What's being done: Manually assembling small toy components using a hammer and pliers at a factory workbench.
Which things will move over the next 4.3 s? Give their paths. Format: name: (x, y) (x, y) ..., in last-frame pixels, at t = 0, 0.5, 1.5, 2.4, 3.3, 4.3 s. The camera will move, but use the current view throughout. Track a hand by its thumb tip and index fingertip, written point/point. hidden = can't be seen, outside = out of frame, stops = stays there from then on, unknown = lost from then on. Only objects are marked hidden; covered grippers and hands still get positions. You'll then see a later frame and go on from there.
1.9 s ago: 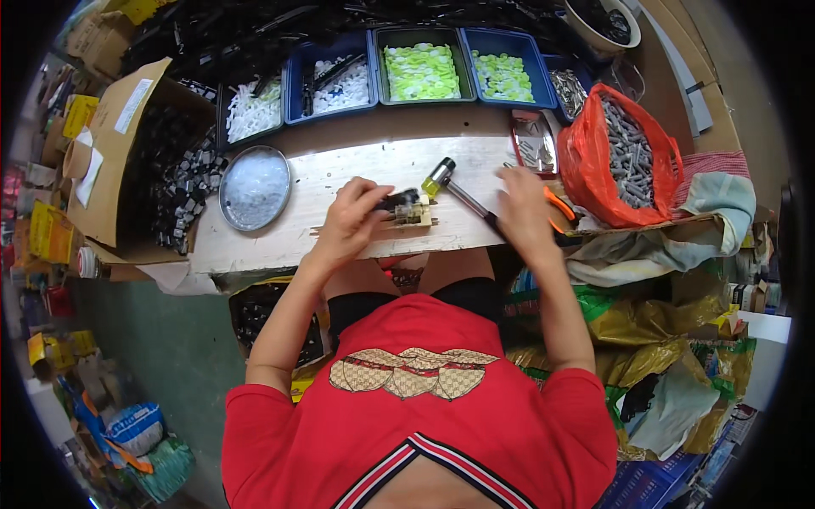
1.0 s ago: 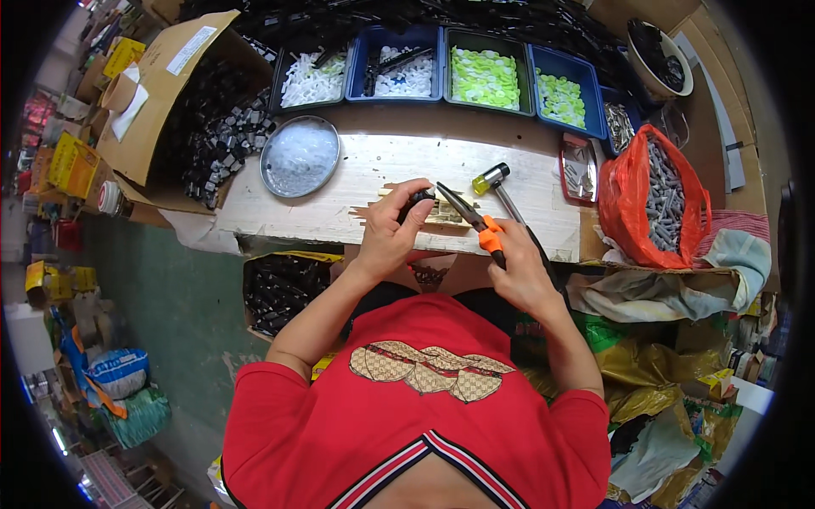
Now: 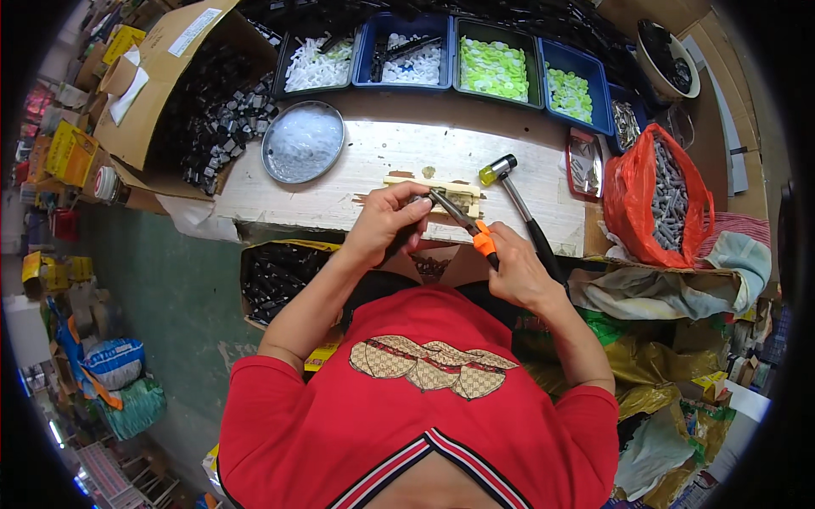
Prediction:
orange-handled pliers: (478, 233) (501, 224) (582, 213) (584, 211) (583, 209) hidden
assembled black toy body: (407, 223) (383, 244) (272, 325) hidden hidden hidden
left hand: (425, 202)/(429, 199) (390, 242)/(395, 234) (293, 332)/(281, 315) (266, 314)/(263, 308) (273, 319)/(270, 311) (294, 290)/(271, 288)
right hand: (495, 265)/(483, 236) (515, 251)/(507, 227) (581, 218)/(592, 217) (586, 212)/(596, 208) (585, 208)/(596, 214) (472, 80)/(472, 73)

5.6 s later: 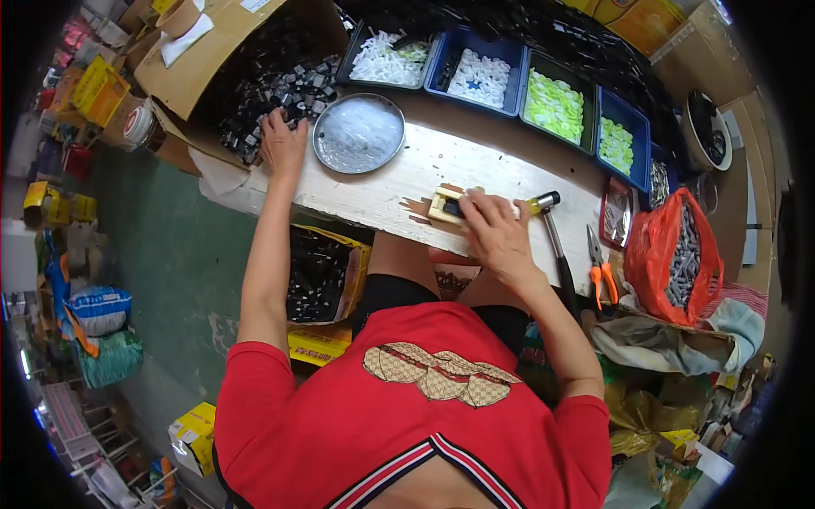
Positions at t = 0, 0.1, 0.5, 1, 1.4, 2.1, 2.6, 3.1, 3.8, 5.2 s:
small grey and black gearbox: hidden hidden (293, 157) (290, 159) (322, 173) (378, 214) (449, 209) (450, 207) (441, 211) (441, 211)
left hand: (298, 122)/(283, 110) (300, 122)/(282, 109) (303, 160)/(295, 149) (292, 162)/(287, 147) (322, 180)/(319, 168) (378, 224)/(379, 209) (448, 213)/(459, 201) (448, 204)/(448, 200) (482, 104)/(479, 94) (494, 207)/(502, 194)
right hand: (471, 231)/(467, 201) (459, 234)/(455, 203) (457, 233)/(451, 200) (457, 231)/(452, 202) (457, 229)/(456, 203) (457, 227)/(457, 200) (495, 227)/(498, 210) (503, 228)/(506, 213) (619, 231)/(617, 227) (511, 208)/(513, 205)

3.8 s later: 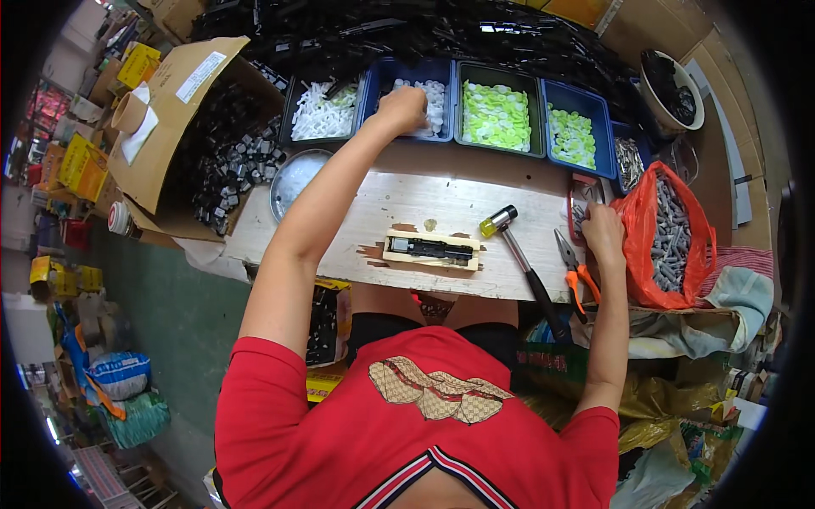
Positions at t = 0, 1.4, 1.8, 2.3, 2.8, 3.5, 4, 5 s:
small white plastic gear: hidden (443, 238) (425, 239) (403, 243) (412, 241) (409, 244) (410, 244) (416, 247)
left hand: (424, 128)/(420, 118) (437, 238)/(444, 223) (421, 247)/(428, 228) (407, 239)/(408, 225) (415, 242)/(416, 228) (408, 250)/(411, 235) (408, 251)/(411, 235) (468, 160)/(465, 155)
right hand: (594, 221)/(592, 216) (453, 237)/(454, 233) (438, 243)/(438, 236) (434, 248)/(437, 246) (430, 244)/(428, 240) (424, 246)/(422, 237) (426, 244)/(425, 240) (499, 233)/(504, 229)

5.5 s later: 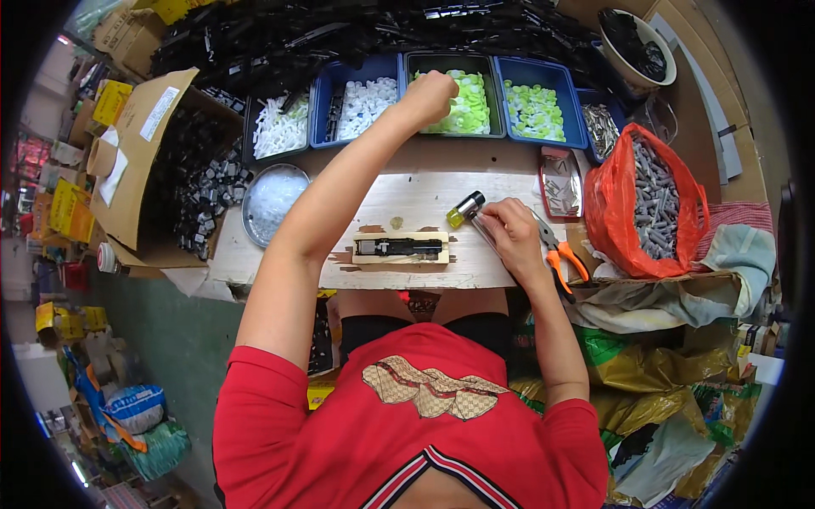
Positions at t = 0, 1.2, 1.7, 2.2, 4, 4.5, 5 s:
small pale plastic gear: hidden (418, 254) (402, 246) (391, 246) hidden hidden hidden
small white plastic gear with hub: hidden hidden hidden hidden (541, 101) (436, 221) (422, 245)
left hand: (439, 105)/(446, 101) (410, 256)/(420, 248) (394, 249)/(398, 241) (381, 245)/(381, 231) (545, 109)/(544, 110) (431, 228)/(444, 212) (422, 257)/(425, 239)
right hand: (486, 220)/(487, 214) (423, 237)/(425, 228) (411, 245)/(408, 234) (409, 251)/(407, 245) (555, 187)/(552, 185) (570, 193)/(566, 185) (435, 236)/(433, 234)

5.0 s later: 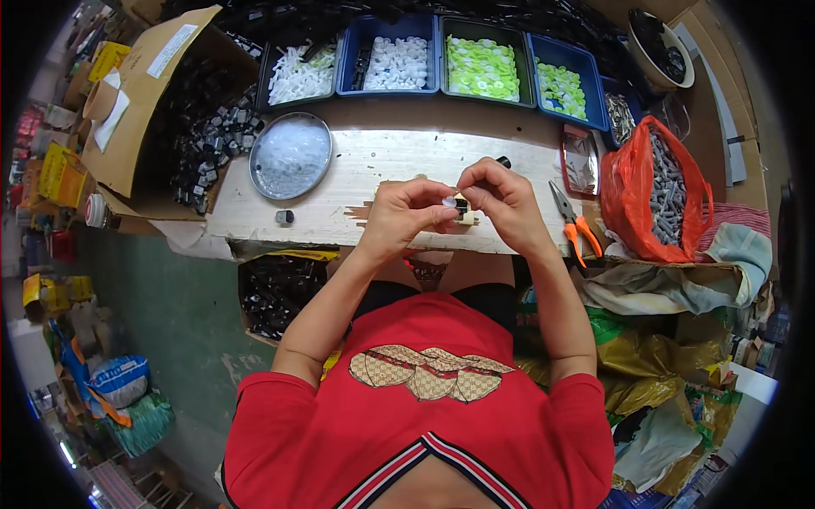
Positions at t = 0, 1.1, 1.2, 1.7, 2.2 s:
small white plastic gear with hub: (451, 201) (450, 209) (446, 212) (430, 204) (399, 203)
thin metal axle pin: (455, 190) (449, 204) (449, 208) (431, 205) (393, 206)
left hand: (451, 213)/(454, 196) (446, 217)/(447, 205) (437, 218)/(440, 208) (423, 213)/(423, 204) (403, 208)/(403, 195)
right hand: (467, 192)/(464, 189) (461, 202)/(457, 201) (458, 204)/(452, 204) (441, 214)/(442, 205) (442, 207)/(439, 199)

